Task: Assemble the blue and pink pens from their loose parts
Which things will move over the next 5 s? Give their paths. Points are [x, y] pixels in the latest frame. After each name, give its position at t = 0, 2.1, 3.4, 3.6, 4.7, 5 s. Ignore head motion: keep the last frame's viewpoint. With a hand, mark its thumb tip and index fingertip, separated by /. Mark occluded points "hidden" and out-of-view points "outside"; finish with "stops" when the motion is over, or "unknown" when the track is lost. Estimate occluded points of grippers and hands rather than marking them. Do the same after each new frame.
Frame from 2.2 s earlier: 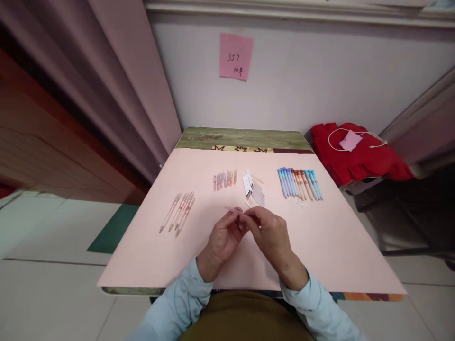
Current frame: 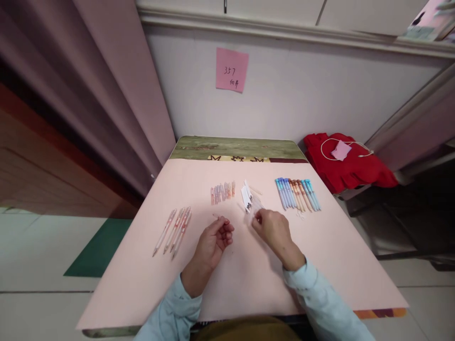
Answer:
pink click pen with clip: [220, 218] [205, 195] [209, 198] stops
pale pink click pen with clip: [164, 232] [164, 232] [196, 224] [225, 225] [239, 229] [237, 226]
left hand: [228, 219]/[228, 224] [205, 203]/[205, 201] [197, 224]/[194, 225] [227, 226]/[226, 229] [242, 222]/[241, 222] [240, 221]/[240, 222]
right hand: [258, 218]/[258, 221] [258, 223]/[259, 226] [243, 242]/[242, 247] [235, 242]/[230, 247] [246, 238]/[249, 240] [247, 233]/[245, 244]

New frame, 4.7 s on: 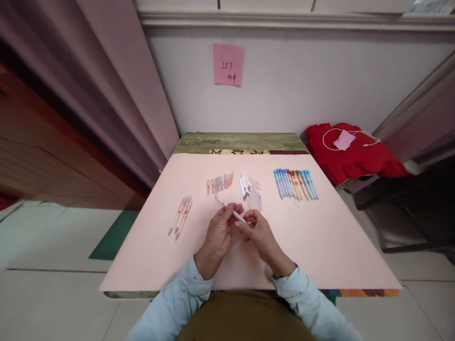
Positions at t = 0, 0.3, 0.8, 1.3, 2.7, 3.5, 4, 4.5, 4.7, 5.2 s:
pale pink click pen with clip: [230, 211] [229, 209] [226, 209] [217, 205] [202, 193] [203, 185] stops
peach click pen with clip: [176, 216] [176, 216] [176, 216] [176, 216] [176, 216] [176, 216] [176, 216] [173, 211] [194, 206] [239, 216]
white pen refill: hidden hidden hidden [230, 211] [245, 184] hidden hidden hidden hidden hidden
left hand: [234, 206]/[235, 207] [232, 204]/[233, 206] [228, 204]/[229, 204] [221, 202]/[221, 202] [209, 194]/[206, 199] [207, 190]/[204, 193] [175, 205]/[173, 211] [177, 214]/[173, 218] [197, 207]/[196, 212] [237, 210]/[244, 210]
right hand: [237, 219]/[242, 222] [238, 215]/[238, 226] [233, 219]/[239, 219] [236, 219]/[242, 221] [253, 183]/[253, 187] [257, 214]/[257, 215] [252, 214]/[255, 217] [246, 215]/[252, 216] [228, 222]/[230, 228] [245, 224]/[237, 232]

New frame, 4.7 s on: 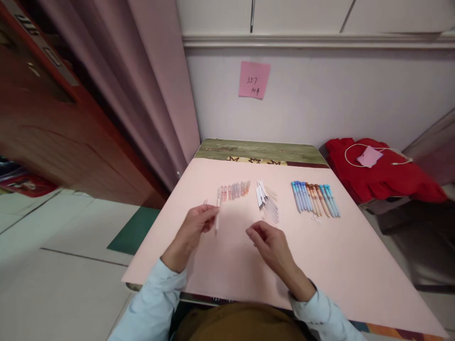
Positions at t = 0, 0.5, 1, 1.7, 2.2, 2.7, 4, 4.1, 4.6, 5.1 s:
peach click pen with clip: [218, 209] [264, 225] [263, 222] [257, 217] [252, 216] [250, 216] [230, 205] [232, 205] [219, 197] [215, 189]
white pen refill: hidden hidden hidden hidden hidden hidden [246, 217] [247, 217] [263, 194] [258, 191]
left hand: [219, 211]/[217, 216] [260, 219]/[266, 219] [263, 219]/[262, 220] [259, 216]/[258, 217] [254, 213]/[253, 214] [253, 213]/[251, 216] [235, 204]/[234, 204] [238, 205]/[237, 205] [224, 200]/[221, 200] [214, 196]/[212, 199]
right hand: [249, 229]/[250, 236] [268, 234]/[258, 240] [264, 235]/[261, 239] [266, 223]/[262, 235] [258, 226]/[260, 229] [262, 222]/[256, 232] [269, 218]/[266, 219] [260, 223]/[258, 225] [270, 205]/[269, 208] [259, 201]/[262, 203]

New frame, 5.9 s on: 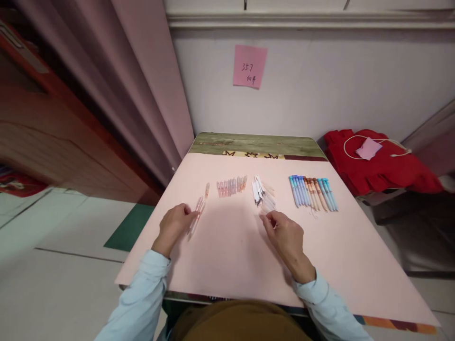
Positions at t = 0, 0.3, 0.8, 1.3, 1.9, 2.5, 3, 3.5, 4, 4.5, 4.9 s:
pink click pen with clip: [196, 213] [195, 205] [251, 213] [251, 220] [251, 217] [249, 219] [224, 204] [233, 210] [220, 203] [230, 201] [219, 201]
translucent pink pen barrel: hidden hidden hidden hidden hidden hidden [261, 218] [257, 230] [268, 214] hidden hidden
white pen refill: hidden hidden hidden hidden hidden hidden hidden [248, 222] [240, 214] [247, 214] [258, 188]
left hand: [197, 212]/[191, 216] [201, 211]/[196, 215] [250, 214]/[254, 211] [255, 218]/[255, 220] [254, 214]/[254, 217] [253, 215]/[252, 217] [233, 205]/[232, 205] [243, 210]/[240, 214] [232, 203]/[229, 207] [239, 203]/[237, 205] [229, 201]/[222, 200]
right hand: [264, 216]/[269, 224] [255, 225]/[258, 233] [256, 227]/[247, 236] [259, 232]/[254, 240] [264, 221]/[258, 232] [256, 229]/[258, 231] [268, 226]/[268, 226] [258, 231]/[258, 233] [272, 218]/[272, 218] [257, 220]/[256, 224] [264, 190]/[265, 193]

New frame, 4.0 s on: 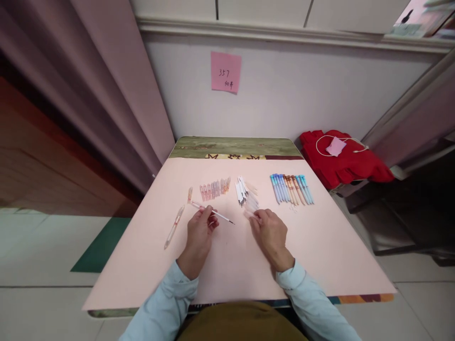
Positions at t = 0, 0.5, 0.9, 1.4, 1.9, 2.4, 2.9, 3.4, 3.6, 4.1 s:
pink click pen with clip: [201, 207] [212, 205] [202, 207] [195, 191] stops
peach click pen with clip: [174, 226] [174, 226] [174, 226] [175, 222] [175, 218] [238, 213] [240, 212] [231, 216] [230, 218] [228, 219]
white pen refill: [223, 217] [230, 215] [241, 189] hidden hidden hidden hidden hidden hidden hidden
left hand: [213, 206]/[211, 211] [220, 205]/[219, 208] [211, 205]/[205, 205] [200, 195]/[197, 196] [179, 222]/[175, 226] [236, 212]/[240, 216] [243, 211]/[244, 214] [233, 212]/[232, 214] [234, 215]/[233, 217] [232, 213]/[229, 216]
right hand: [255, 217]/[256, 217] [240, 221]/[240, 225] [247, 191]/[248, 194] [251, 208]/[252, 213] [255, 220]/[255, 224] [240, 223]/[235, 232] [244, 223]/[243, 230] [238, 224]/[241, 228] [243, 220]/[240, 235] [238, 227]/[242, 231]

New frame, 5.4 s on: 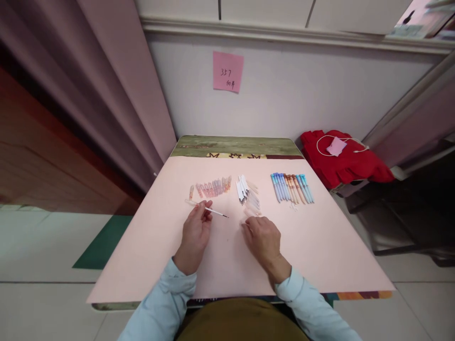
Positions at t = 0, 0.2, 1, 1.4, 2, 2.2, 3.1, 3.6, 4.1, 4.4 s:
peach click pen with clip: [198, 206] [203, 206] [177, 191] [187, 191] [193, 189] stops
translucent peach pen barrel: [245, 224] [247, 218] [246, 220] [246, 220] [246, 220] [247, 220] [249, 221] [255, 222] [253, 214] [254, 216]
white pen refill: [216, 212] [222, 214] [241, 185] [239, 185] [241, 185] hidden hidden hidden hidden hidden
left hand: [206, 202]/[205, 202] [212, 202]/[212, 203] [184, 194]/[180, 197] [189, 195]/[186, 202] [194, 191]/[192, 199] [194, 191]/[191, 198] [232, 223]/[231, 210] [249, 227]/[254, 211] [252, 224]/[257, 208] [249, 221]/[255, 211]
right hand: [246, 223]/[249, 228] [247, 218]/[249, 222] [248, 189]/[249, 193] [243, 190]/[248, 195] [245, 190]/[247, 192] [237, 191]/[240, 192] [259, 225]/[264, 213] [258, 226]/[259, 212] [260, 209]/[258, 210] [265, 201]/[263, 204]

